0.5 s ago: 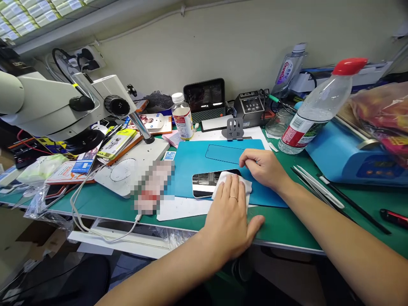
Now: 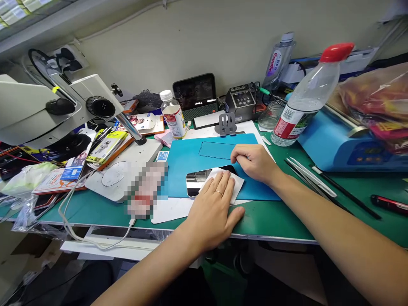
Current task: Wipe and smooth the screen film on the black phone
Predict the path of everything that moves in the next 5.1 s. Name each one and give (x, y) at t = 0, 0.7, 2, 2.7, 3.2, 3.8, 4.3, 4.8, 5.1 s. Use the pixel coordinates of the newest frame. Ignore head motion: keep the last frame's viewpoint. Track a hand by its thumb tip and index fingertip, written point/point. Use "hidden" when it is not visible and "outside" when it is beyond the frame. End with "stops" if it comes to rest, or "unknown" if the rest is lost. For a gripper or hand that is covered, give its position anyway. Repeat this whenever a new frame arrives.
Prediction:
white folded wipe: (226, 183) (213, 178) (200, 180) (206, 177) (199, 186) (201, 191) (217, 183) (220, 176) (207, 183)
left hand: (246, 204)/(236, 175) (241, 196)/(220, 168) (232, 196)/(205, 170) (234, 186)/(211, 167) (224, 203)/(205, 178) (231, 210)/(208, 181) (254, 206)/(223, 176) (256, 190)/(225, 166) (238, 201)/(214, 176)
right hand: (239, 156)/(234, 165) (240, 154)/(236, 163) (240, 154)/(235, 163) (241, 154)/(236, 163) (240, 153)/(236, 163) (241, 153)/(236, 162) (240, 154)/(236, 163) (228, 159)/(224, 162) (225, 174)/(215, 161)

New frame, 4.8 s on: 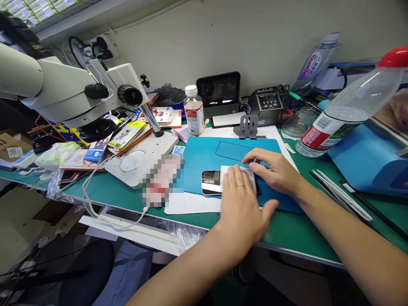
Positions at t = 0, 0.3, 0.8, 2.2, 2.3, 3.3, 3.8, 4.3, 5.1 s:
white folded wipe: (237, 179) (224, 184) (211, 177) (238, 189) (222, 187) (239, 177) (225, 180) (214, 185) (211, 183)
left hand: (277, 200)/(244, 170) (256, 208)/(232, 178) (234, 190)/(218, 168) (284, 241)/(247, 186) (257, 229)/(230, 184) (281, 200)/(246, 169) (265, 206)/(234, 172) (243, 217)/(223, 181) (239, 206)/(217, 175)
right hand: (250, 164)/(244, 166) (244, 178)/(234, 163) (237, 191)/(227, 164) (245, 164)/(232, 160) (244, 164)/(231, 161) (267, 142)/(254, 144) (260, 144)/(250, 147) stops

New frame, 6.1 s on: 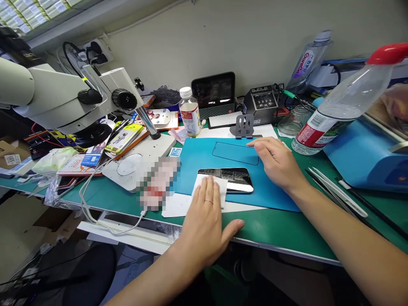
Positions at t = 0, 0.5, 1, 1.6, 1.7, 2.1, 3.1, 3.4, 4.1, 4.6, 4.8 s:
white folded wipe: (210, 190) (200, 191) (197, 192) (197, 191) (201, 183) (217, 184) (230, 192) (201, 184) (211, 185) (238, 182) (225, 193)
left hand: (245, 219)/(220, 182) (228, 215)/(209, 183) (225, 218)/(204, 184) (223, 210)/(206, 182) (228, 201)/(209, 175) (253, 209)/(225, 176) (264, 224)/(236, 184) (226, 199)/(206, 174) (243, 211)/(219, 180) (273, 203)/(243, 173) (255, 220)/(230, 186)
right hand: (256, 143)/(246, 147) (254, 145)/(245, 147) (254, 144)/(245, 148) (252, 144)/(243, 148) (254, 144)/(245, 147) (252, 144)/(243, 148) (247, 151)/(246, 148) (245, 152)/(246, 146) (245, 151)/(246, 144) (252, 151)/(249, 145) (251, 151)/(248, 145)

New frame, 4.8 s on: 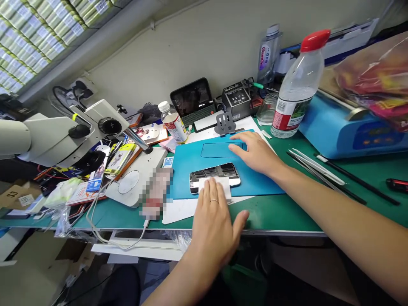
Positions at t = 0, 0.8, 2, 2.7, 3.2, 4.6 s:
white folded wipe: (214, 190) (192, 188) (209, 183) (212, 177) (224, 180) (192, 190)
left hand: (244, 208)/(219, 181) (215, 198)/(195, 178) (244, 202)/(214, 175) (247, 192)/(218, 168) (262, 204)/(233, 173) (214, 205)/(197, 181)

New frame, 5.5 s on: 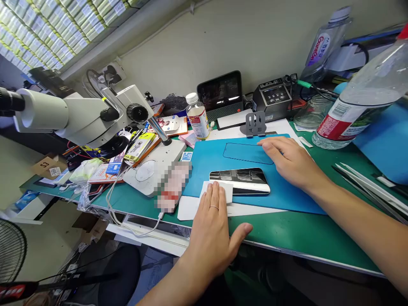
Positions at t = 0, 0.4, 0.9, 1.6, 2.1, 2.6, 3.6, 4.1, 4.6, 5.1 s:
white folded wipe: (216, 194) (251, 183) (253, 182) (254, 192) (250, 186) (213, 182) (219, 181) (212, 196) (214, 192) (215, 191)
left hand: (248, 220)/(223, 185) (304, 218)/(260, 175) (301, 219)/(262, 176) (313, 241)/(266, 184) (303, 226)/(262, 180) (243, 203)/(220, 174) (255, 201)/(226, 171) (239, 218)/(217, 185) (248, 221)/(221, 183) (248, 220)/(221, 182)
right hand: (264, 143)/(257, 147) (266, 141)/(259, 145) (268, 142)/(259, 146) (265, 143)/(258, 147) (266, 143)/(258, 146) (266, 142)/(258, 147) (241, 195)/(230, 171) (240, 194)/(230, 164) (238, 190)/(230, 162) (237, 192)/(231, 162)

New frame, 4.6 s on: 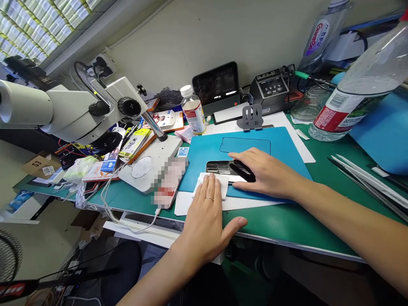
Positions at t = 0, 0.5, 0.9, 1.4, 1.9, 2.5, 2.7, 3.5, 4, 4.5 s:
white folded wipe: (212, 186) (212, 185) (213, 174) (242, 175) (213, 183) (231, 172) (216, 175) (242, 174) (245, 178) (237, 185)
left hand: (246, 214)/(219, 177) (246, 213)/(219, 176) (249, 196)/(221, 166) (295, 210)/(251, 165) (249, 210)/(220, 175) (271, 199)/(240, 166) (246, 196)/(221, 166) (297, 212)/(250, 166) (296, 223)/(256, 174) (260, 218)/(247, 182)
right hand: (235, 183)/(228, 156) (234, 185)/(228, 156) (236, 178)/(228, 156) (260, 157)/(232, 151) (255, 155)/(232, 152) (288, 141)/(241, 148) (286, 139)/(242, 148) (273, 139)/(241, 150) (291, 140)/(246, 148) (286, 142)/(246, 149)

